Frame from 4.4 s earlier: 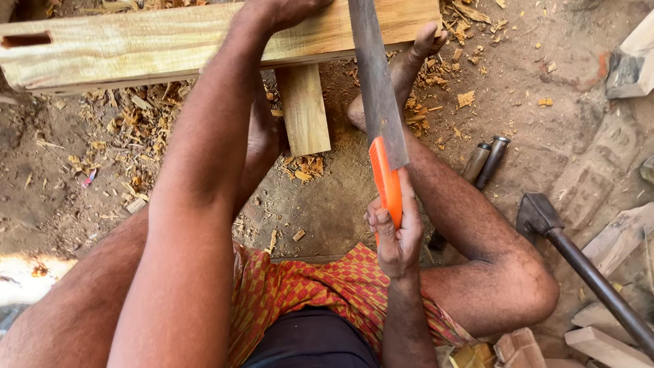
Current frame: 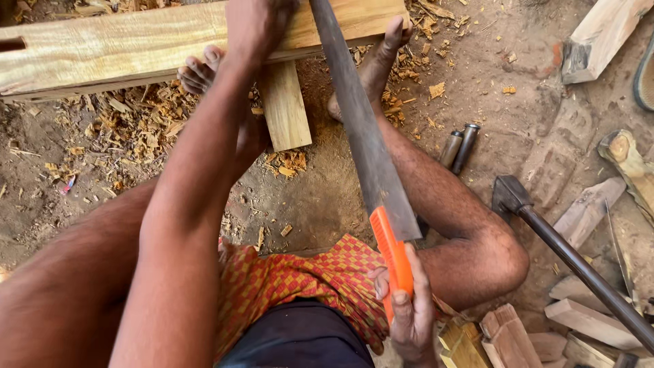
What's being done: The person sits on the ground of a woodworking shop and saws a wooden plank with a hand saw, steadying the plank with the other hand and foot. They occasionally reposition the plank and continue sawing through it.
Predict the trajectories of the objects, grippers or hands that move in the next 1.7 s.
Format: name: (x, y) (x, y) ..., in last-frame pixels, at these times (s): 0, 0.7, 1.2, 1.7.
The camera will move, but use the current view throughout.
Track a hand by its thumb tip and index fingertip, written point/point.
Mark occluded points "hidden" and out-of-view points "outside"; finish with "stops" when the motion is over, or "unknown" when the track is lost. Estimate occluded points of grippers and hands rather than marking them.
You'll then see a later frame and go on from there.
hand saw with orange handle: (370, 153) (338, 65) (325, 3) (370, 181)
right hand: (405, 58)/(408, 37) (374, 69)/(391, 43) (348, 55)/(356, 25) (394, 47)/(403, 27)

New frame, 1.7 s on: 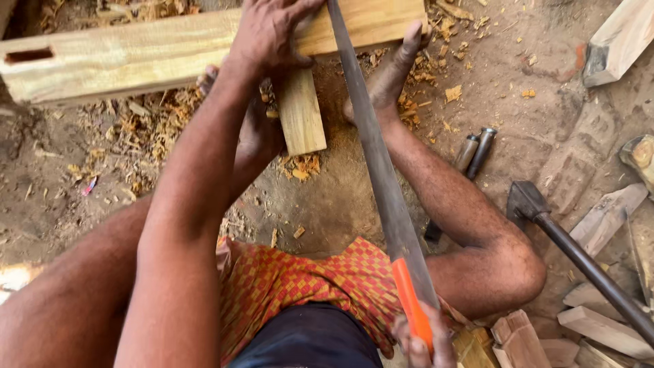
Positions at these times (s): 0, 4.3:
hand saw with orange handle: (384, 184) (369, 134)
right hand: (413, 50)/(421, 27) (390, 246)/(392, 214)

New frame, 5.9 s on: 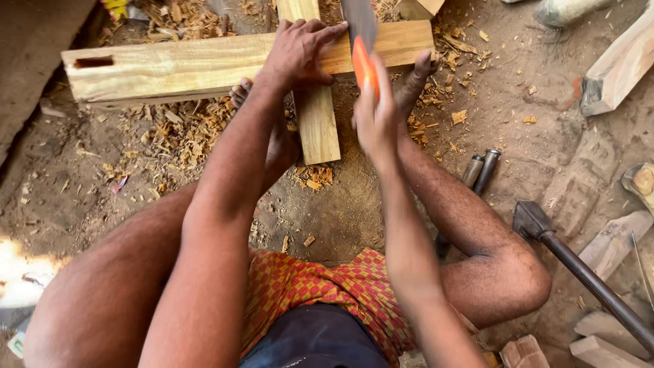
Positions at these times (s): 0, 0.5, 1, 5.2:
hand saw with orange handle: (359, 18) (372, 111) (378, 184) (386, 197)
right hand: (364, 96)/(370, 63) (405, 62)/(415, 47) (399, 68)/(419, 46) (387, 72)/(402, 45)

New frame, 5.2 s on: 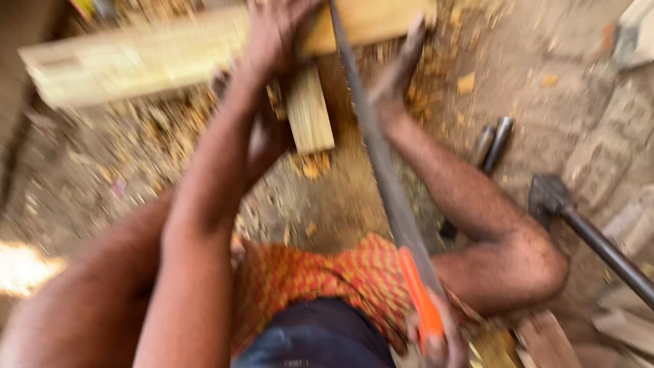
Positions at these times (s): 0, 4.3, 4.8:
hand saw with orange handle: (388, 179) (371, 187) (341, 85)
thick wooden plank with mortise slot: (225, 46) (181, 44) (188, 44)
left hand: (316, 66)/outside (288, 69)/(283, 12) (292, 61)/(277, 22)
right hand: (380, 39)/(396, 4) (412, 265)/(421, 219) (373, 224)/(391, 176)

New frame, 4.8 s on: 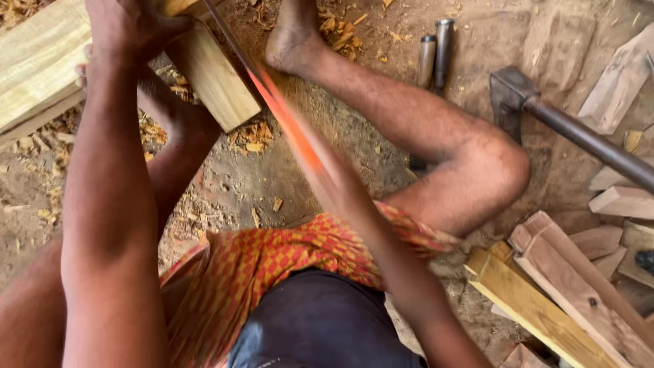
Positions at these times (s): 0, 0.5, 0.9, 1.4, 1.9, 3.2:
hand saw with orange handle: (230, 36) outside (273, 74) (337, 126) (285, 75) (282, 103)
thick wooden plank with mortise slot: (66, 46) (83, 30) (84, 35) (93, 32) (101, 30) (90, 29)
left hand: (195, 29)/outside (200, 11)/outside (209, 21)/outside unknown
right hand: (319, 178)/(329, 122) (224, 28)/outside outside outside outside outside

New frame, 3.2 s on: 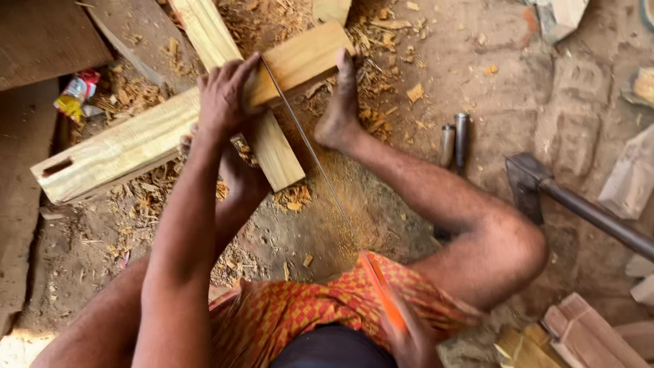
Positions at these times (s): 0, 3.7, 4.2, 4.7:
hand saw with orange handle: (325, 179) (326, 158) (281, 88) (410, 195)
right hand: (318, 96)/(352, 43) (339, 89)/(353, 55) (306, 106)/(336, 54) outside/(440, 333)

